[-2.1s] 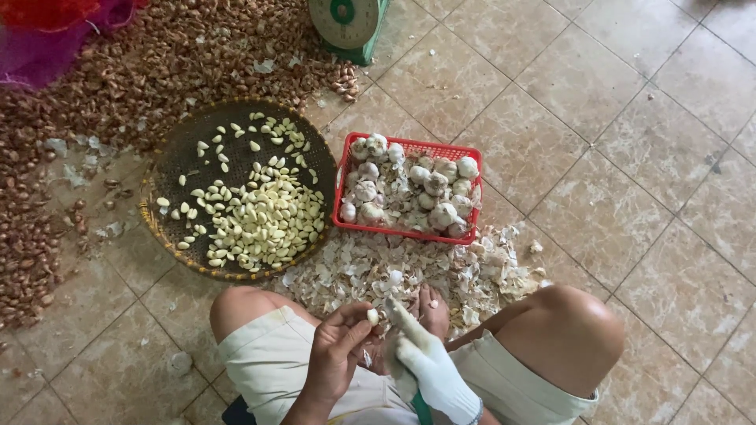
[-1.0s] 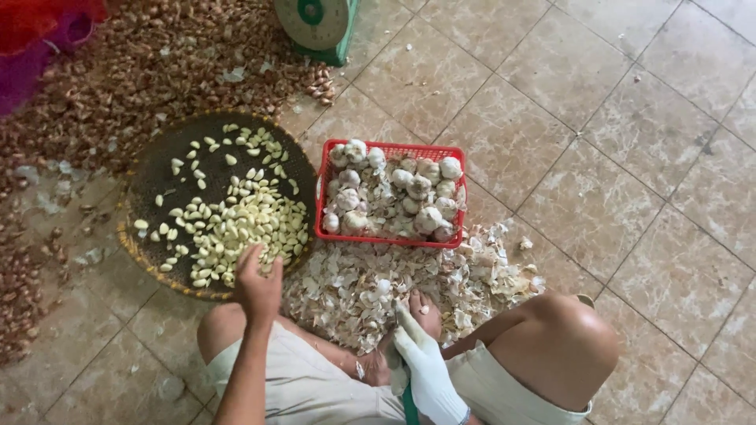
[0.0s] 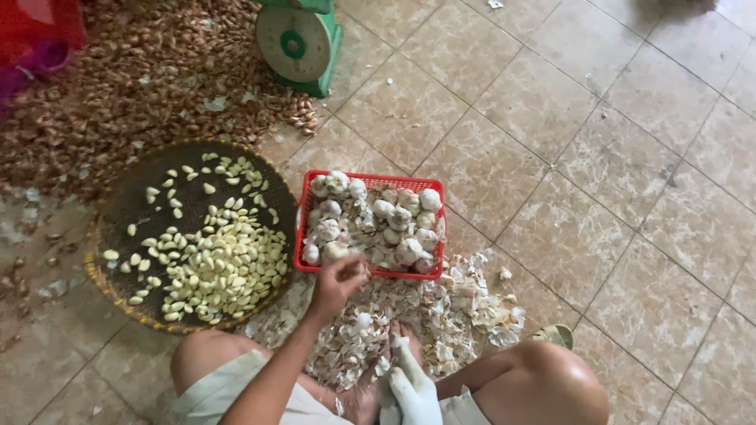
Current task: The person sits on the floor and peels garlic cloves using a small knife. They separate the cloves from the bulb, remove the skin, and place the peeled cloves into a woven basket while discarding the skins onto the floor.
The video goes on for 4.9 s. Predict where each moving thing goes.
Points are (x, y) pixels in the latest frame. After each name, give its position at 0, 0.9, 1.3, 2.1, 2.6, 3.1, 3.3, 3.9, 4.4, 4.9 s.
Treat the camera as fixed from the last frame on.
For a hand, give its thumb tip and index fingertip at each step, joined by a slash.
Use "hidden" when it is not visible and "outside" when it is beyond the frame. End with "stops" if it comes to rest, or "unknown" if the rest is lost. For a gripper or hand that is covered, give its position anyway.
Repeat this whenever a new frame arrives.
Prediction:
small green-handled knife: (396, 380) outside outside outside outside outside outside outside outside outside
garlic clove: (359, 268) (358, 413) (365, 405) (332, 401) (335, 403) (328, 382) (328, 386) (330, 392) (331, 387) (332, 385)
garlic clove: hidden hidden hidden hidden hidden hidden hidden (306, 421) (303, 411) (301, 402)
left hand: (365, 277)/(368, 259) outside (359, 424)/(365, 403) (337, 411)/(332, 407) (331, 409)/(332, 405) (319, 387)/(329, 367) (329, 395)/(332, 369) (338, 406)/(331, 393) (328, 393)/(330, 378) (329, 398)/(324, 373)
right hand: (390, 368)/(396, 336) (376, 403)/(363, 393) (366, 408)/(359, 369) outside/(340, 385) (355, 409)/(346, 377) (361, 401)/(363, 358) (356, 410)/(353, 369) outside/(332, 385) (364, 393)/(364, 361) (358, 408)/(359, 365)

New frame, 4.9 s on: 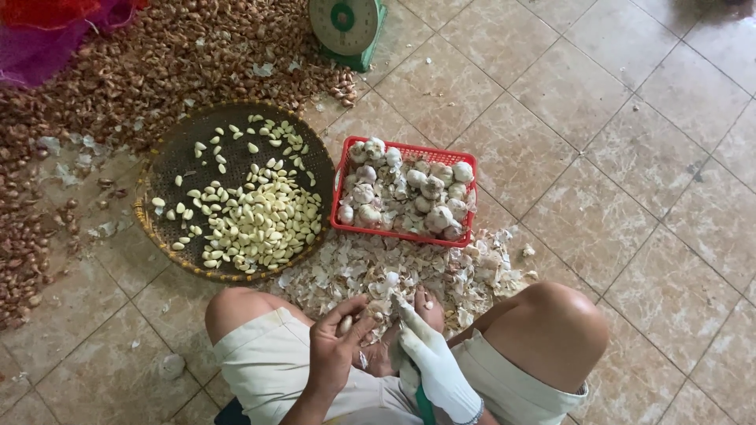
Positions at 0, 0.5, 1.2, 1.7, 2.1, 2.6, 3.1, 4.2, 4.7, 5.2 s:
small green-handled knife: (412, 366) (403, 376) (404, 362) (407, 364) (414, 364) (404, 374) (400, 373) (417, 358) (412, 349) (418, 353)
garlic clove: (374, 312) (374, 316) (379, 310) (379, 310) (370, 309) (375, 316) (376, 324) (338, 286) hidden hidden
garlic clove: (346, 323) (345, 334) hidden hidden hidden (346, 336) (350, 345) hidden (326, 301) (380, 309)
left hand: (372, 322)/(367, 301) (374, 323)/(374, 316) (371, 314)/(375, 305) (376, 316)/(378, 305) (368, 308)/(368, 302) (373, 324)/(375, 316) (376, 333)/(376, 331) (326, 288)/(334, 298) (325, 293)/(337, 283) (388, 318)/(380, 299)
right hand: (401, 329)/(398, 300) (385, 343)/(374, 315) (393, 328)/(382, 307) (401, 327)/(392, 308) (404, 326)/(398, 294) (385, 348)/(375, 320) (384, 350)/(378, 339) (413, 308)/(420, 292) (410, 319)/(416, 306) (414, 317)/(402, 299)

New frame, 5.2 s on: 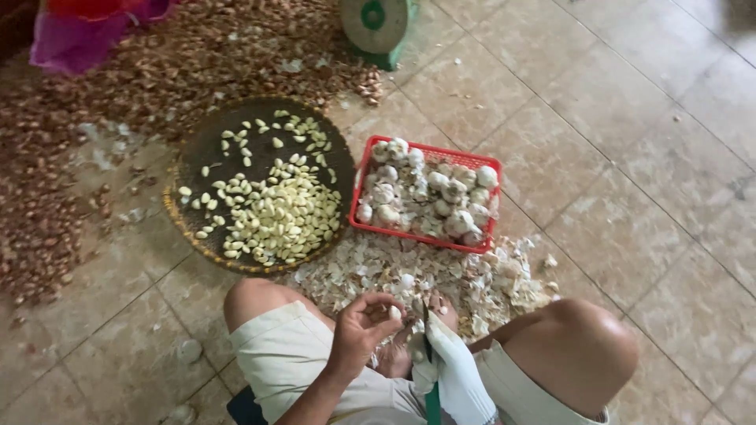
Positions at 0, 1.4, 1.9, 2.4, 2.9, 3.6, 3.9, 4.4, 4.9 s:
small green-handled knife: (430, 360) (416, 377) (415, 380) (425, 376) (410, 388) (410, 391) (414, 386) (415, 388) (408, 390)
garlic clove: (395, 313) hidden hidden (379, 318) (384, 331) (381, 334) (376, 336) (373, 333) (379, 338)
left hand: (402, 323)/(395, 303) (395, 321)/(397, 306) (395, 334)/(394, 322) (377, 323)/(382, 303) (388, 341)/(386, 325) (386, 345)/(384, 329) (379, 347)/(376, 332) (380, 340)/(380, 322) (381, 347)/(380, 337)
right hand: (428, 324)/(417, 305) (407, 345)/(403, 312) (408, 342)/(401, 315) (417, 336)/(418, 300) (390, 364)/(389, 317) (391, 362)/(387, 321) (401, 345)/(395, 314) (398, 356)/(393, 316) (391, 357)/(383, 325)

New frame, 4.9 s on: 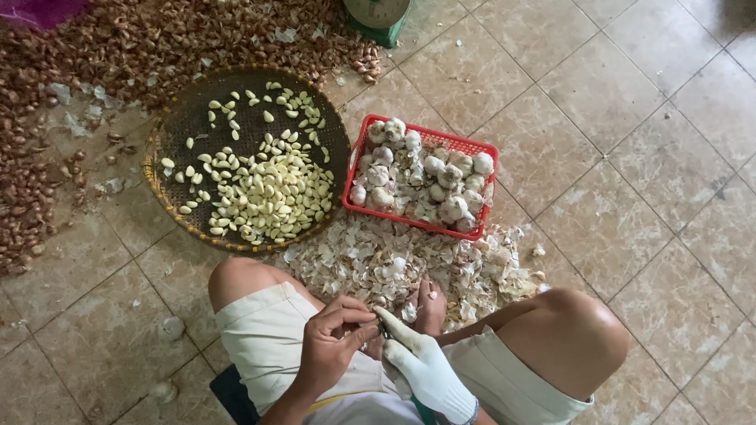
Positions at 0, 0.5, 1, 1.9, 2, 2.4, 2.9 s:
garlic clove: (376, 321) (373, 312) stops
left hand: (378, 330)/(376, 320) (380, 320)/(378, 306) (368, 313)/(371, 294) (377, 321)/(373, 313) (376, 323)/(372, 314) (363, 306)/(364, 303) (367, 308)/(365, 302)
right hand: (387, 340)/(378, 308) (398, 328)/(388, 300) (387, 342)/(386, 296) (388, 337)/(380, 303) (392, 331)/(384, 299) (401, 329)/(399, 292) (388, 329)/(385, 293)

